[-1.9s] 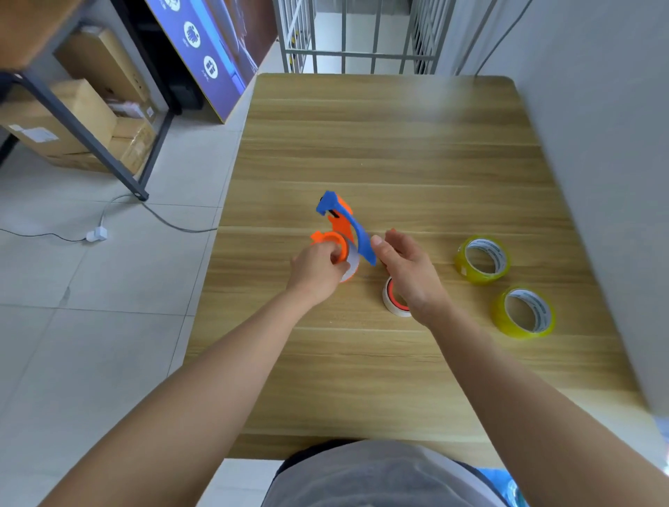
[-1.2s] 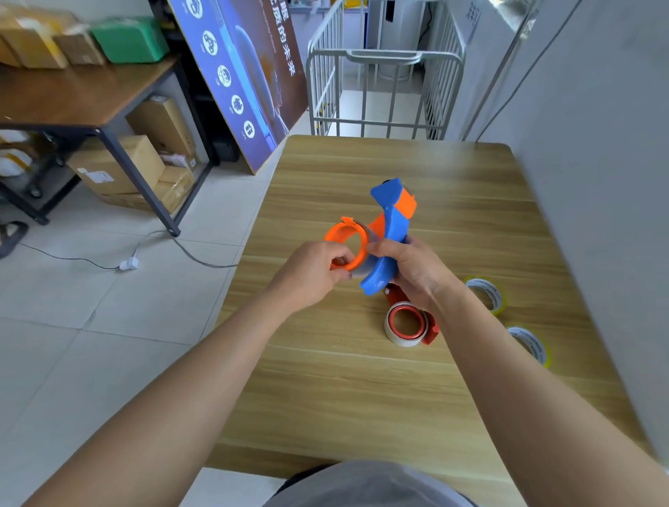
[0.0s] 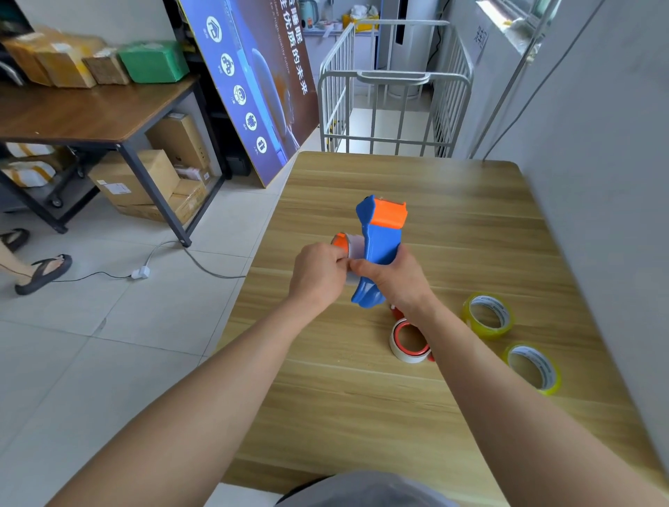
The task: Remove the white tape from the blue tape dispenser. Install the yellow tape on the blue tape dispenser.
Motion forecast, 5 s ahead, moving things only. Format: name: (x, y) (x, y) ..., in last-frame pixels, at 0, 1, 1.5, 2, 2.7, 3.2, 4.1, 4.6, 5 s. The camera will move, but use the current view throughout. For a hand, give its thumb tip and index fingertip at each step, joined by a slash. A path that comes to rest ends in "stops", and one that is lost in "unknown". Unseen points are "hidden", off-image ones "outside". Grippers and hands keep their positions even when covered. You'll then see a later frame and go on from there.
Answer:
blue and orange tape dispenser: (380, 246) (411, 257) (438, 244) (430, 251) (477, 265) (597, 329) (609, 303) (501, 232) (409, 218)
white tape roll: (352, 254) (335, 243) (346, 260) (343, 283) stops
yellow tape roll: (487, 316) (487, 316) (487, 316) (487, 316) (488, 316) (488, 317) (485, 278) (414, 230) (346, 220)
left hand: (337, 258)/(335, 278) (338, 255)/(335, 255) (336, 270)/(335, 269) (329, 287)/(338, 294) (403, 261)/(411, 260) (475, 318)/(483, 317) (495, 273)/(495, 274) (418, 216)/(428, 221) (345, 205)/(354, 209)
right hand: (349, 261)/(369, 252) (391, 259)/(397, 262) (420, 244)/(424, 245) (415, 249)/(416, 251) (460, 263)/(463, 264) (572, 323)/(575, 324) (584, 298)/(585, 300) (477, 232)/(483, 234) (386, 227)/(399, 225)

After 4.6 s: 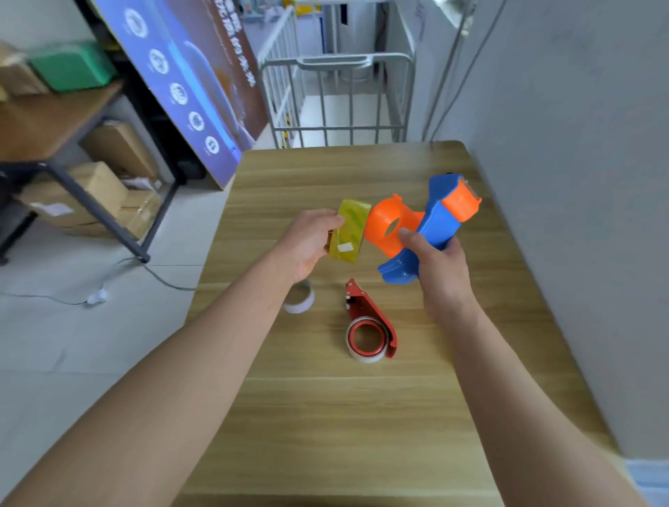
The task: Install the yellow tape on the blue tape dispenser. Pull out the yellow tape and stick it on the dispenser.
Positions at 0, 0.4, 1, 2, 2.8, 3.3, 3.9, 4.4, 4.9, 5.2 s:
blue and orange tape dispenser: (426, 227) (331, 224) (313, 220) (304, 232) (291, 240) (297, 239) (288, 238) (282, 247) (283, 278) (277, 288)
yellow tape roll: (349, 230) (271, 231) (262, 230) (272, 259) (248, 249) (266, 244) (260, 248) (258, 255) (269, 245) (261, 258)
left hand: (344, 219)/(354, 223) (261, 217)/(270, 221) (264, 231)/(268, 218) (240, 256)/(261, 215) (233, 227)/(244, 228) (270, 252)/(267, 249) (283, 247)/(239, 226) (271, 239)/(257, 250) (255, 259)/(260, 230) (254, 256)/(257, 230)
right hand: (401, 230)/(413, 229) (306, 237)/(323, 232) (285, 234)/(307, 227) (278, 253)/(299, 241) (266, 262)/(287, 245) (269, 259)/(292, 244) (264, 257)/(279, 239) (258, 271)/(256, 253) (276, 312)/(263, 285) (276, 310)/(266, 289)

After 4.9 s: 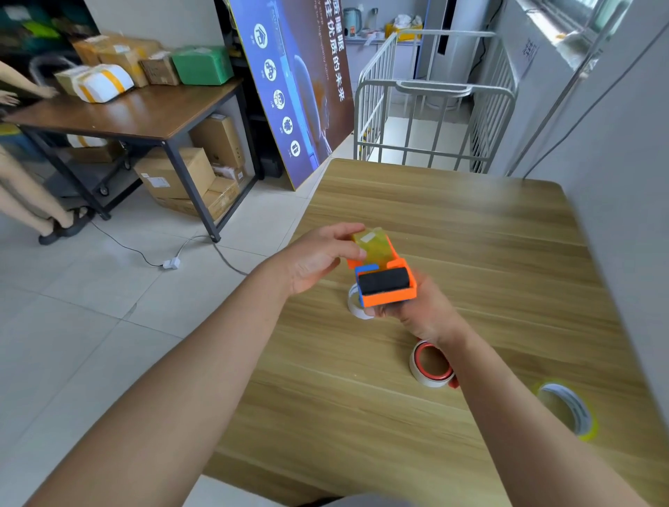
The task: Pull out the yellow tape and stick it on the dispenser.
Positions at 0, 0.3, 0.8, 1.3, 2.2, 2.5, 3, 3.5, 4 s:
blue and orange tape dispenser: (386, 280) (374, 289) (369, 293) (371, 298) (374, 296) (371, 297) (365, 297) (359, 302) (356, 297)
yellow tape roll: (372, 247) (361, 258) (355, 260) (355, 269) (356, 263) (353, 268) (348, 271) (343, 275) hidden
left hand: (368, 256)/(369, 231) (366, 254)/(368, 230) (365, 254)/(362, 236) (357, 243)/(366, 239) (370, 271)/(361, 230) (355, 233)/(362, 230) (348, 248)/(354, 255) (337, 252)/(339, 259) (339, 263)/(342, 259)
right hand: (370, 311)/(367, 283) (370, 309)/(364, 287) (368, 304)/(361, 291) (372, 301)/(365, 295) (374, 300)/(373, 297) (374, 300)/(370, 297) (364, 333)/(351, 302) (362, 340)/(348, 314) (356, 338)/(348, 316)

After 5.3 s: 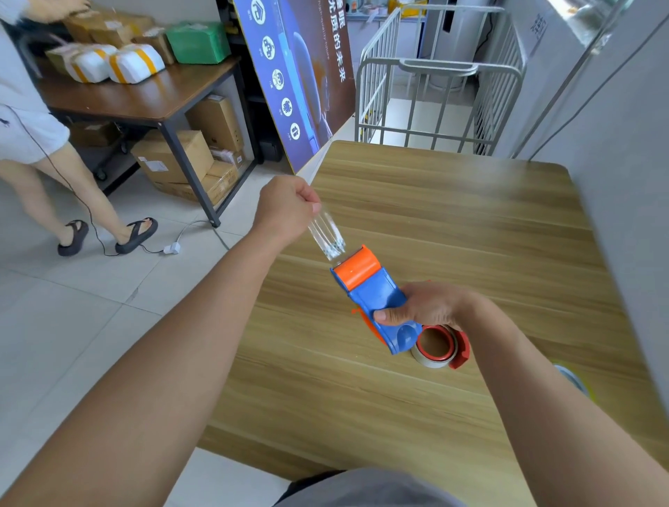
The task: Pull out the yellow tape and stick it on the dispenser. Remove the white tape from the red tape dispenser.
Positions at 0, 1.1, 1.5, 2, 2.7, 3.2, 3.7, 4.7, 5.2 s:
blue and orange tape dispenser: (375, 298) (380, 257) (387, 241) (392, 228) (414, 219) (435, 222) (457, 247) (360, 347) (353, 355)
yellow tape roll: hidden (392, 309) (383, 295) (377, 286) (418, 276) (454, 260) (488, 245) (405, 347) (395, 360)
left hand: (315, 206)/(320, 206) (355, 257)/(373, 249) (354, 263)/(383, 215) (354, 252)/(383, 203) (377, 243)/(393, 204) (381, 231)/(397, 219) (397, 239)/(406, 229) (288, 311)/(298, 299) (285, 323)/(296, 313)
right hand: (367, 316)/(376, 319) (362, 259)/(366, 268) (374, 243)/(362, 238) (376, 231)/(365, 230) (394, 235)/(394, 231) (421, 250)/(443, 252) (443, 272)/(460, 270) (368, 373)/(374, 356) (354, 383)/(365, 366)

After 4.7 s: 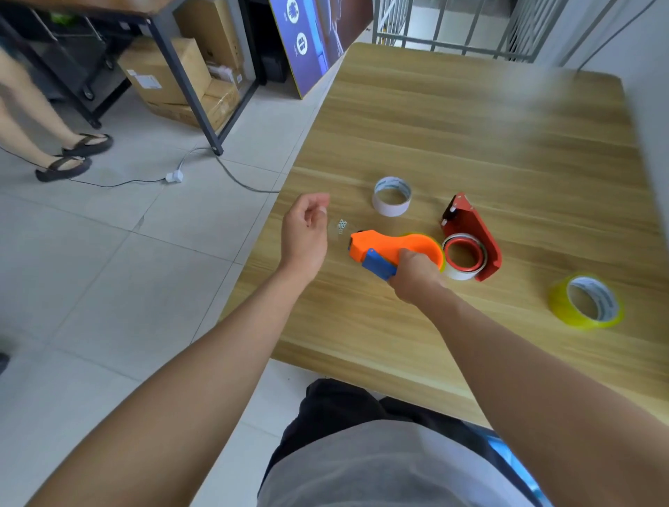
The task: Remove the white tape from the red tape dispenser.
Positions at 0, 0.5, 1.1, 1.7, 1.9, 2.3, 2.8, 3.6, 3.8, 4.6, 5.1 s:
blue and orange tape dispenser: (391, 252) (382, 261) (401, 263) stops
red tape dispenser: (470, 236) (470, 236) (470, 236) (470, 236) (470, 236) (470, 236) (468, 231) (546, 202) (549, 194) (536, 186) (559, 206)
white tape roll with green core: (462, 257) (462, 257) (462, 257) (462, 257) (462, 257) (462, 257) (454, 251) (505, 205) (512, 197) (495, 184) (478, 176)
yellow tape roll: (437, 254) (424, 269) (413, 274) stops
left hand: (319, 208)/(329, 197) (315, 222)/(325, 213) (377, 125)/(382, 133) (546, 37)/(567, 50) (597, 93)/(613, 106) (528, 205)/(522, 227) (524, 252)/(493, 271) (535, 245)/(532, 243) (541, 230)/(533, 234) (500, 204)/(487, 196) (473, 182)/(476, 180)
right hand: (397, 280)/(402, 265) (380, 290)/(391, 276) (431, 132)/(437, 139) outside/(653, 46) outside (638, 192)/(614, 196) (583, 234)/(562, 245) (524, 201)/(525, 209) (525, 195)/(523, 199) (520, 168)/(504, 186) (538, 186)/(548, 206)

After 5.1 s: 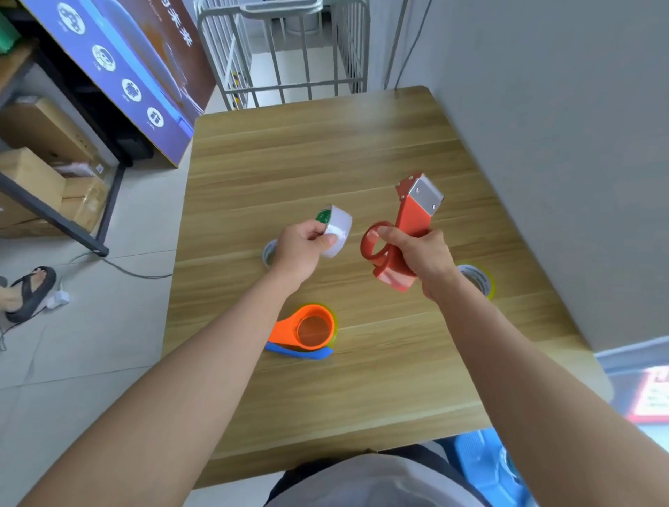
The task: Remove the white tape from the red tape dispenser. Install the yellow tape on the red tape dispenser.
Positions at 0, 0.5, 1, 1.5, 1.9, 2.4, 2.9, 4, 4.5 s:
red tape dispenser: (406, 230) (439, 251) (456, 260) (544, 273) (560, 269) (463, 205) (341, 193) (341, 192) (321, 203)
white tape roll with green core: (333, 230) (349, 248) (358, 250) (361, 257) stops
yellow tape roll: (476, 281) (476, 281) (476, 281) (471, 286) (470, 261) (409, 207) (305, 214) (277, 245) (284, 241)
left hand: (331, 237)/(333, 235) (350, 262)/(349, 256) (355, 257)/(362, 249) (469, 306)/(470, 284) (473, 268)/(471, 264) (410, 196)/(410, 196) (312, 200)/(313, 195) (285, 249)/(281, 211) (255, 229)/(290, 206)
right hand: (378, 228)/(397, 233) (418, 240)/(430, 249) (442, 245)/(439, 255) (541, 256)/(535, 265) (554, 258)/(555, 266) (456, 200)/(474, 198) (317, 212)/(335, 196) (301, 208)/(335, 197) (281, 230)/(307, 209)

